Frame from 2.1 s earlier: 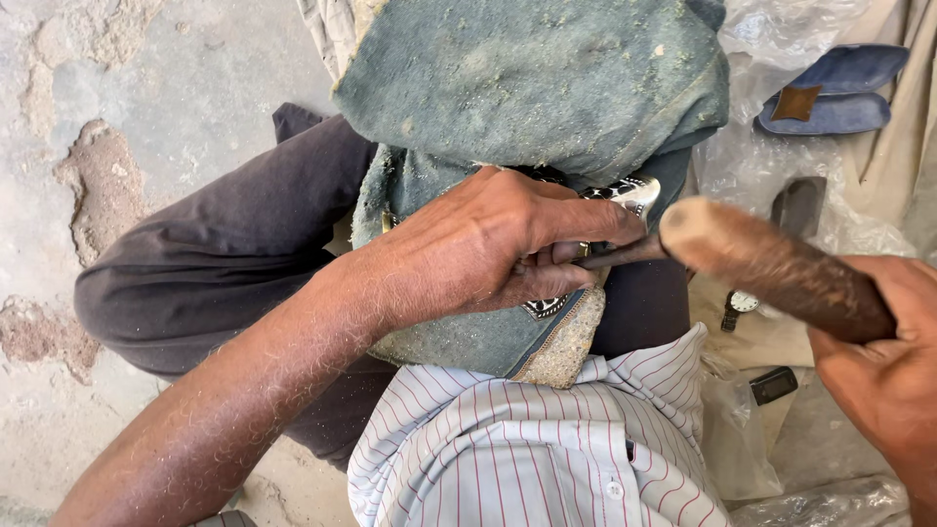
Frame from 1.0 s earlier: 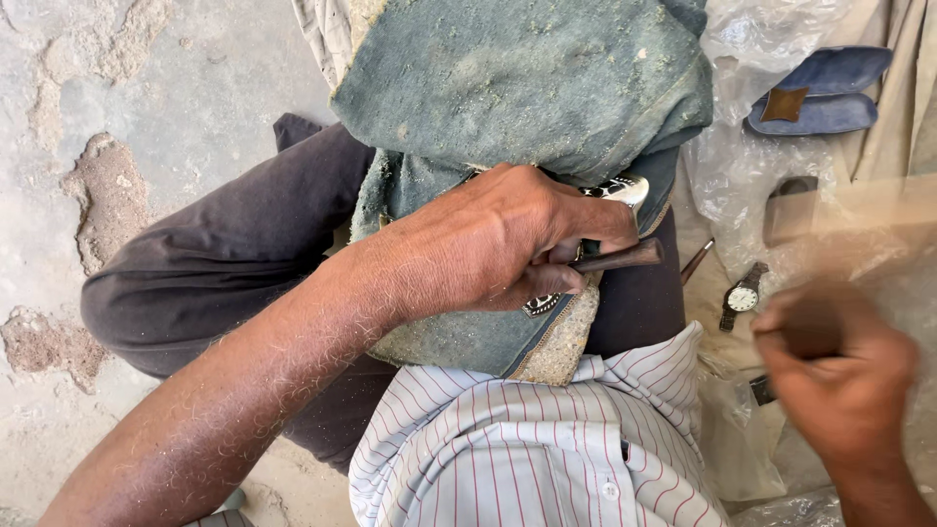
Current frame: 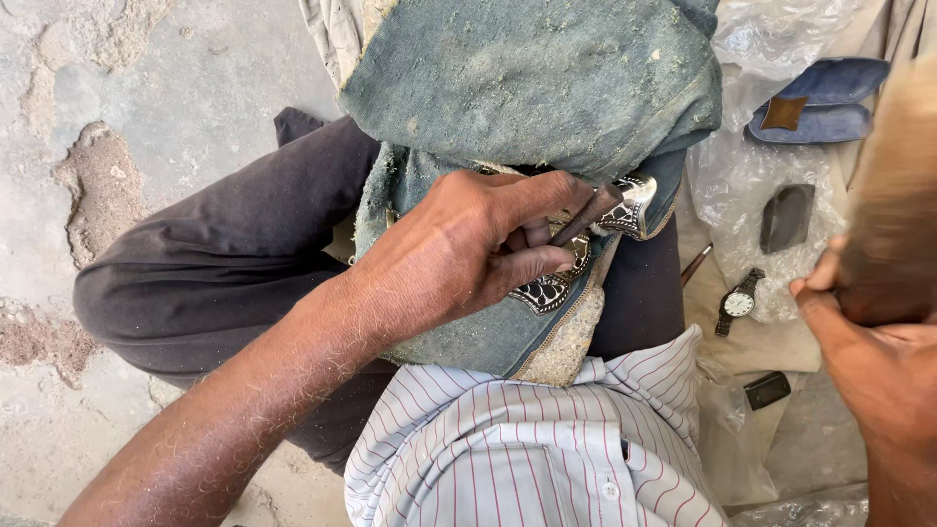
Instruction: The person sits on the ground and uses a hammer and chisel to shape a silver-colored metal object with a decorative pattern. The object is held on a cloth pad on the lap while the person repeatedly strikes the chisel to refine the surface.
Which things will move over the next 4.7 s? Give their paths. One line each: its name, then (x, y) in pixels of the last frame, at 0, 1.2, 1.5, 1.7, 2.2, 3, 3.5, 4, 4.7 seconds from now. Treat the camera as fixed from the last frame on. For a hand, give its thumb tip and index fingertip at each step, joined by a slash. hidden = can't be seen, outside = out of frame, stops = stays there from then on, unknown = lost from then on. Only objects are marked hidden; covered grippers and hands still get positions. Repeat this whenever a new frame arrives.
wooden striking stick: (896, 205) (865, 196) (889, 129) (700, 118) (891, 8) (843, 89) (836, 101) (908, 170) (808, 237)
small steel chisel: (583, 217) (512, 185) (502, 201) (507, 211) (521, 200) (543, 205) (559, 200) (579, 229) (596, 229)
left hand: (565, 271)/(583, 207) (530, 236)/(498, 213) (521, 249)/(502, 197) (528, 247)/(509, 200) (533, 239)/(518, 202) (551, 250)/(556, 179) (557, 251)/(572, 184) (560, 273)/(600, 207) (565, 271)/(615, 204)
right hand: (789, 289)/(816, 266) (760, 268)/(797, 227) (817, 185)/(844, 137) (776, 172)/(767, 122) (800, 138)/(806, 102) (829, 185)/(816, 202) (841, 225)/(830, 205) (796, 259)/(814, 260) (773, 293)/(794, 273)

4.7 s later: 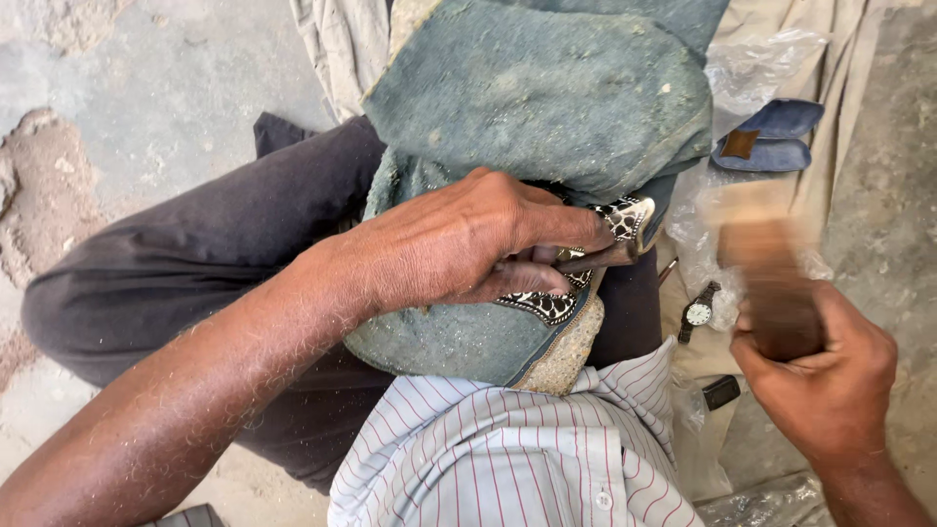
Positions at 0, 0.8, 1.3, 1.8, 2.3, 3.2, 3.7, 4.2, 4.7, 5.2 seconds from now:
wooden striking stick: (769, 271) (717, 303) (826, 351) (716, 317) (765, 350) (839, 379) (743, 293) (749, 272) (816, 408) (816, 408)
small steel chisel: (597, 261) (596, 267) (594, 275) (590, 286) (590, 295) (600, 273) (605, 255) (561, 190) hidden hidden
patterned metal vase: (549, 252) (549, 252) (549, 252) (549, 252) (549, 252) (549, 252) (549, 252) (549, 252) (529, 212) (521, 202)
blue-green cloth: (534, 139) (534, 139) (534, 139) (534, 139) (534, 139) (534, 139) (534, 139) (534, 139) (534, 139) (551, 92)
left hand: (568, 298)/(614, 239) (566, 298)/(629, 248) (557, 300)/(627, 266) (554, 306)/(624, 268) (546, 309)/(619, 286) (570, 298)/(638, 269) (578, 297)/(638, 249) (549, 259)/(572, 196) (553, 305)/(570, 269) (517, 282)/(538, 277)
right hand: (739, 319)/(757, 302) (714, 346)/(733, 331) (716, 342)/(740, 337) (701, 342)/(729, 326) (714, 344)/(736, 340) (711, 351)/(754, 339) (729, 339)/(753, 317) (666, 321)/(688, 291) (642, 174)/(699, 96) (559, 8)/outside

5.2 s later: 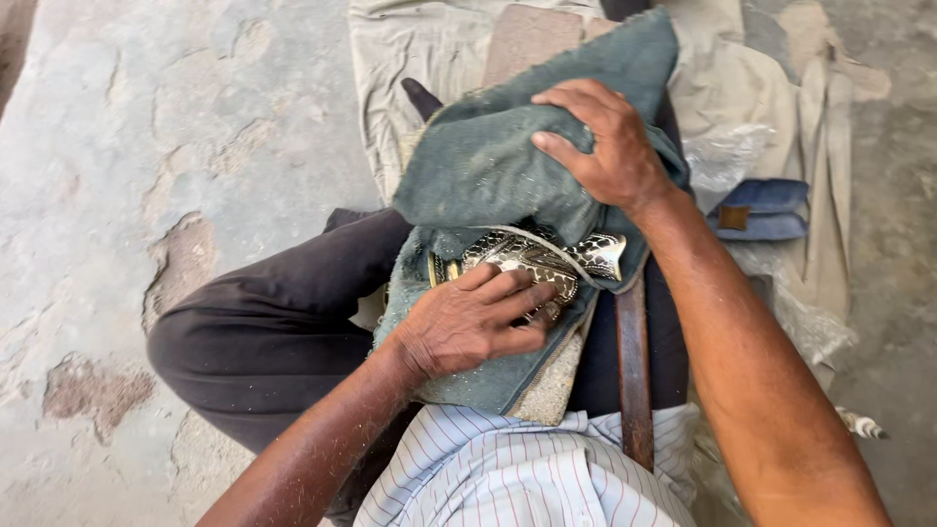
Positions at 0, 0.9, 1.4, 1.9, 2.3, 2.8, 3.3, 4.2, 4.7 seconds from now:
wooden striking stick: (634, 373) (664, 363) (776, 293) (686, 194) (722, 192) (721, 205) (719, 274) (744, 288) (789, 238)
small steel chisel: hidden (536, 287) (523, 268) (530, 268) (533, 265) (542, 268) (549, 277) (556, 275) (556, 277)
left hand: (515, 333)/(532, 329) (534, 314)/(542, 282) (536, 309)/(523, 271) (547, 298)/(530, 253) (550, 304)/(534, 253) (553, 306)/(542, 257) (555, 306)/(549, 256) (556, 310)/(557, 260) (558, 311)/(561, 262)
right hand: (529, 139)/(535, 93) (647, 389)/(694, 303) (733, 342)/(764, 294) (803, 273)/(785, 239) (790, 274)/(772, 240) (809, 288)/(792, 258) (831, 309)/(818, 282) (833, 348)/(821, 320) (834, 344)/(816, 314)

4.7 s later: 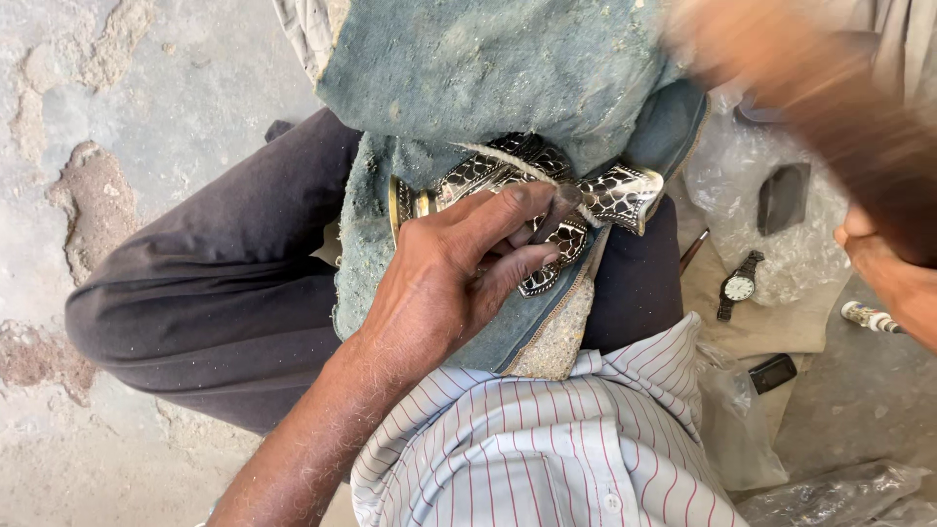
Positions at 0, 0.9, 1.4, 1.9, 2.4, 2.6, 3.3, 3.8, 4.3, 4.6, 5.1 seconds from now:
wooden striking stick: (834, 124) (753, 29) (705, 30) outside (682, 69) (691, 129) (709, 74) (842, 81) (731, 156) (725, 114) (608, 57)
small steel chisel: (553, 217) (478, 220) (497, 214) (475, 214) (497, 211) (499, 215) (508, 209) (513, 210) (519, 216) (510, 214) (460, 229)
left hand: (557, 263)/(560, 195) (522, 242)/(484, 233) (532, 245)/(500, 221) (517, 246)/(481, 222) (528, 244)/(497, 193) (530, 243)/(496, 199) (533, 250)/(508, 193) (534, 251)/(509, 186) (535, 252)/(515, 196) (529, 251)/(510, 201) (504, 246)/(470, 251)
right hand: (857, 247)/(843, 214) (869, 149)/(833, 115) (865, 114)/(820, 79) (872, 112)/(820, 82) (865, 137)/(809, 107) (853, 141)/(798, 110) (886, 195)/(819, 136) (865, 216)/(816, 142) (865, 189)/(825, 145) (856, 173)/(835, 135) (838, 177)/(843, 147)

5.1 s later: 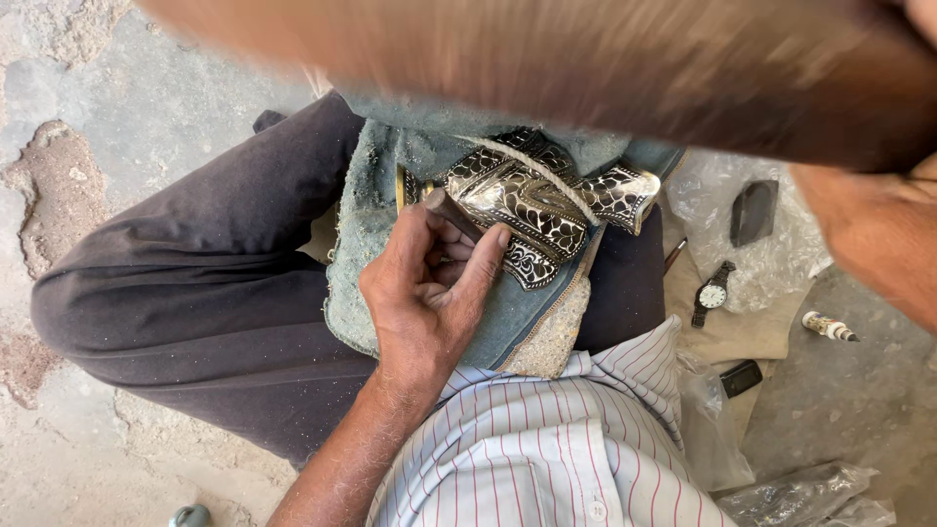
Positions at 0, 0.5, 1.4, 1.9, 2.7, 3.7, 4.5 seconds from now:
wooden striking stick: (600, 66) (623, 99) (723, 147) (708, 158) (726, 148) (738, 154) (738, 202)
small steel chisel: (457, 218) (464, 220) (532, 216) (526, 209) (541, 209) (553, 210) (555, 218)
left hand: (501, 236)/(467, 240) (501, 232)/(464, 228) (554, 246)/(528, 194) (547, 245)/(524, 191) (557, 253)/(542, 185) (564, 254)/(556, 187) (560, 254)/(555, 189)
right hand: (810, 189)/(814, 161) (783, 141)/(806, 127) (774, 197)/(801, 165) (770, 197)/(797, 169) (771, 203)/(796, 179) (783, 222)/(813, 204) (795, 233)/(825, 219)

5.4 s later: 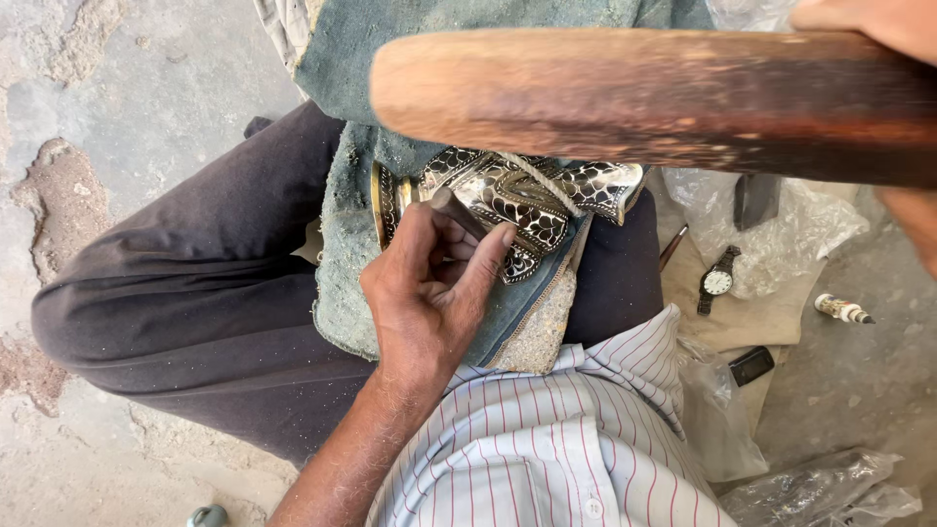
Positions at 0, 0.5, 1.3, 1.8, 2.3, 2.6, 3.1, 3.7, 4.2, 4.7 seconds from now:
wooden striking stick: (674, 100) (694, 143) (889, 287) (893, 114) (835, 88) (870, 100) (914, 165) (737, 69) (726, 121) (918, 193)
small steel chisel: (463, 217) (484, 222) (534, 212) (550, 212) (530, 204) (534, 207) (521, 205) (507, 213) (523, 203) (529, 202)
left hand: (509, 237)/(466, 243) (515, 235)/(480, 226) (539, 259)/(537, 188) (545, 252)/(555, 185) (537, 251)/(533, 189) (538, 254)/(538, 190) (538, 241)/(517, 210) (531, 233)/(504, 223) (545, 237)/(531, 186) (545, 242)/(527, 187)
right hand: (794, 169)/(830, 149) (784, 147)/(820, 127) (824, 186)/(860, 176) (848, 228)/(823, 191) (823, 206)/(779, 148) (833, 212)/(791, 167) (834, 210)/(809, 163) (789, 239)/(779, 169) (837, 204)/(808, 129) (839, 154)/(838, 83)

